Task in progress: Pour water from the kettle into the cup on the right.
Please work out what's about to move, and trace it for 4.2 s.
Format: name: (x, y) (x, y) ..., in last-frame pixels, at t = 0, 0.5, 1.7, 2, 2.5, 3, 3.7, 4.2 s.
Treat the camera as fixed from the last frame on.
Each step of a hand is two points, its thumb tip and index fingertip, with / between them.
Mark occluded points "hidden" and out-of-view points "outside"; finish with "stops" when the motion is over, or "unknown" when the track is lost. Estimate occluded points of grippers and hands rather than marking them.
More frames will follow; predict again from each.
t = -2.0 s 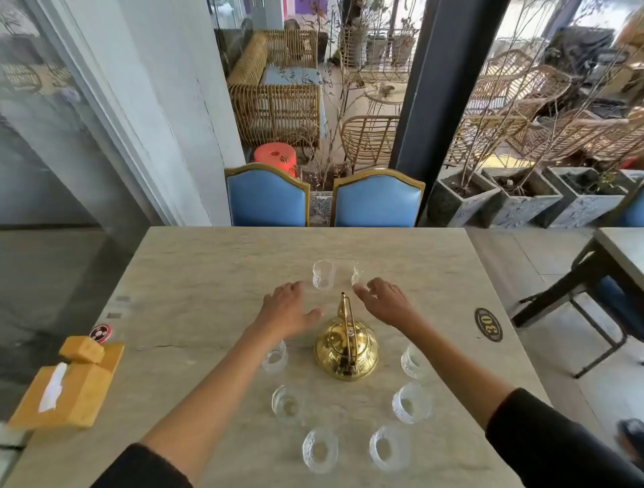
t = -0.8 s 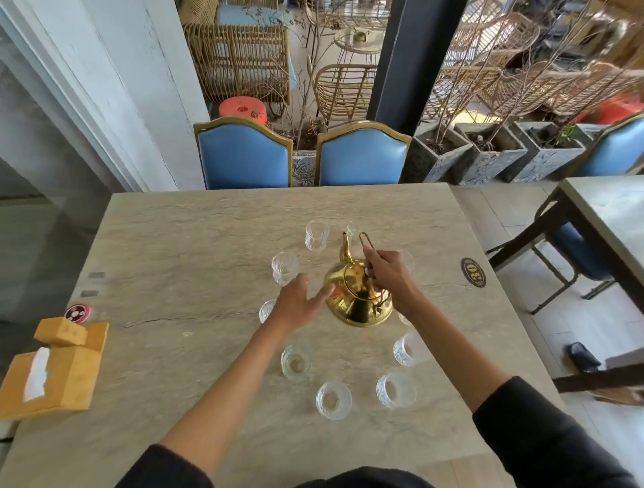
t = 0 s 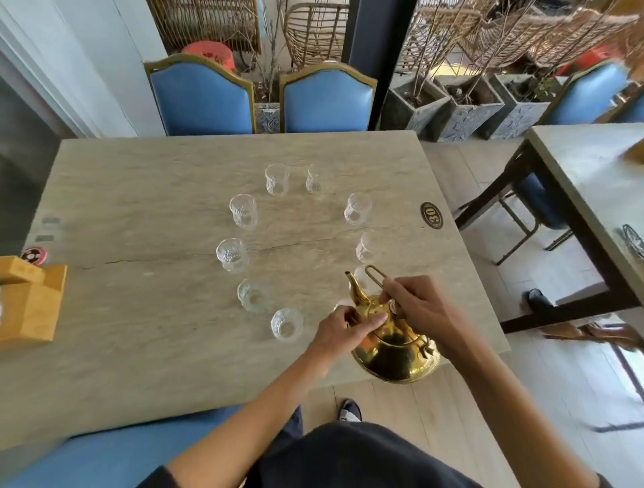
golden kettle: (393, 341) (421, 377) (436, 390) (440, 392) (439, 391) stops
left hand: (387, 315)/(367, 319) (410, 352)/(395, 352) (414, 358)/(406, 362) (417, 358)/(409, 364) (416, 358)/(408, 365) (418, 363)/(406, 366) (421, 360)/(406, 362) (415, 360)/(402, 362)
right hand: (385, 278)/(381, 308) (401, 319)/(401, 347) (409, 326)/(410, 353) (414, 327)/(414, 354) (411, 327)/(412, 353) stops

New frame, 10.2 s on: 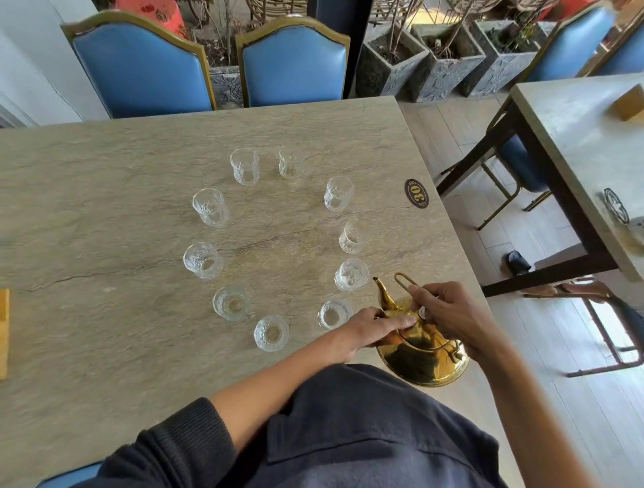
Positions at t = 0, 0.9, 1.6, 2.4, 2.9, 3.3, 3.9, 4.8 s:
golden kettle: (422, 345) (427, 282) (430, 277) (431, 276) (430, 274) (432, 275) stops
left hand: (418, 321)/(401, 328) (416, 262)/(404, 276) (418, 257)/(409, 271) (418, 256)/(408, 270) (416, 254)/(407, 269) (417, 254)/(409, 268) (420, 253)/(412, 267) (419, 251)/(413, 264)
right hand: (409, 286)/(411, 313) (414, 223)/(415, 250) (414, 222)/(415, 245) (411, 219)/(414, 243) stops

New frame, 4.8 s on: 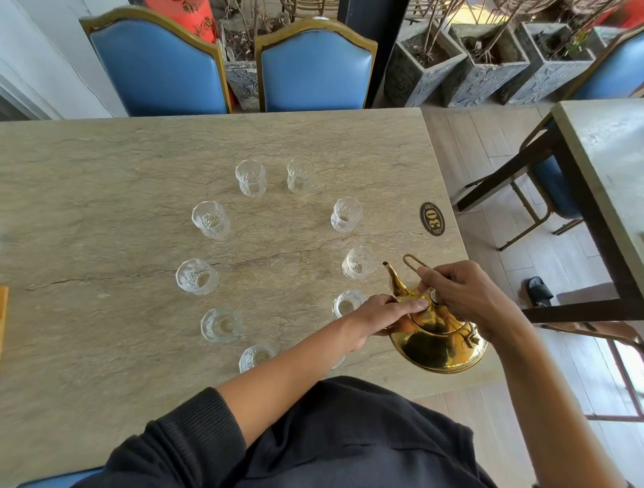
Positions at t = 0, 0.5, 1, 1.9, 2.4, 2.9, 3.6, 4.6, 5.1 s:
golden kettle: (437, 330) (436, 327) (436, 327) (420, 275) (416, 243) (417, 246) (422, 244) (427, 243) (431, 242)
left hand: (423, 300)/(415, 311) (425, 299)/(415, 310) (423, 299)/(414, 311) (415, 249)/(387, 257) (403, 224)/(391, 241) (405, 225)/(394, 245) (407, 223)/(398, 243) (410, 221)/(402, 242) (420, 219)/(405, 244)
right hand: (419, 267)/(418, 294) (417, 265)/(416, 292) (418, 266)/(417, 292) (415, 215)/(409, 229) (395, 180)/(394, 194) (393, 181)/(394, 196) (396, 179)/(396, 194) (400, 176)/(399, 190) (403, 174)/(403, 189)

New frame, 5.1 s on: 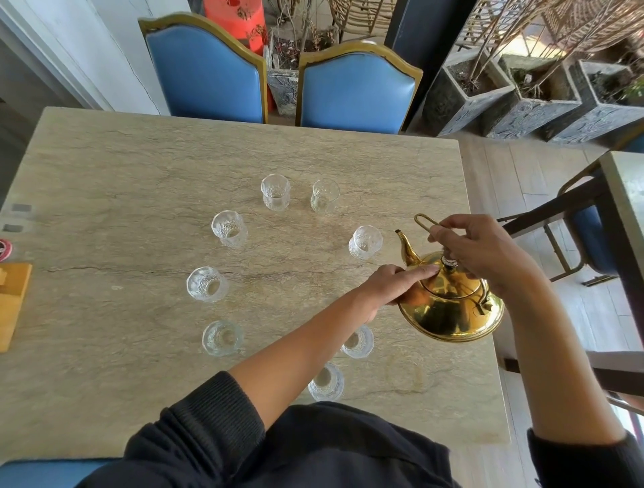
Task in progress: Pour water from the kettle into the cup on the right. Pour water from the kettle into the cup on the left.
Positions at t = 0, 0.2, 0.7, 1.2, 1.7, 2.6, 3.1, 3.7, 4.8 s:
golden kettle: (450, 297) (450, 298) (451, 298) (452, 299) (452, 300) (435, 294) (378, 251) (349, 235) (363, 232)
left hand: (442, 271)/(422, 288) (443, 272)/(422, 289) (443, 273)/(423, 288) (441, 272)/(423, 289) (442, 273)/(423, 291) (438, 263)/(416, 284) (372, 218)/(358, 229) (343, 200)/(338, 226) (354, 194)/(350, 222)
right hand: (431, 224)/(428, 239) (431, 224)/(428, 239) (432, 224)/(428, 238) (432, 225)/(429, 239) (433, 227)/(429, 240) (429, 228)/(424, 241) (376, 180)/(369, 188) (339, 160)/(334, 168) (351, 157)/(347, 164)

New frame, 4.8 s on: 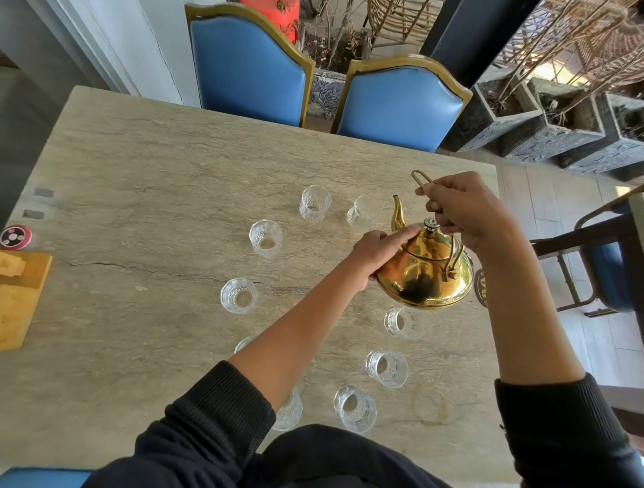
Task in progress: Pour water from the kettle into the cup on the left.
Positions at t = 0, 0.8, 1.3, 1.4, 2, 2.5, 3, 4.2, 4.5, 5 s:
golden kettle: (424, 266) (430, 268) (432, 268) (431, 267) (436, 268) (436, 268) (438, 269) (419, 266) (392, 261) (366, 256)
left hand: (416, 224)/(403, 250) (421, 226)/(405, 249) (421, 226)/(406, 248) (421, 226)/(406, 248) (424, 225)/(409, 249) (426, 225)/(409, 248) (428, 225)/(410, 249) (414, 228)/(399, 247) (391, 222)/(372, 241) (353, 217)/(346, 244)
right hand: (426, 189)/(417, 194) (433, 191)/(421, 195) (433, 190)/(422, 195) (432, 191)/(421, 195) (435, 189)/(424, 194) (436, 188)/(424, 194) (436, 189)/(426, 196) (426, 193)/(414, 199) (393, 191)/(384, 198) (354, 181)/(347, 188)

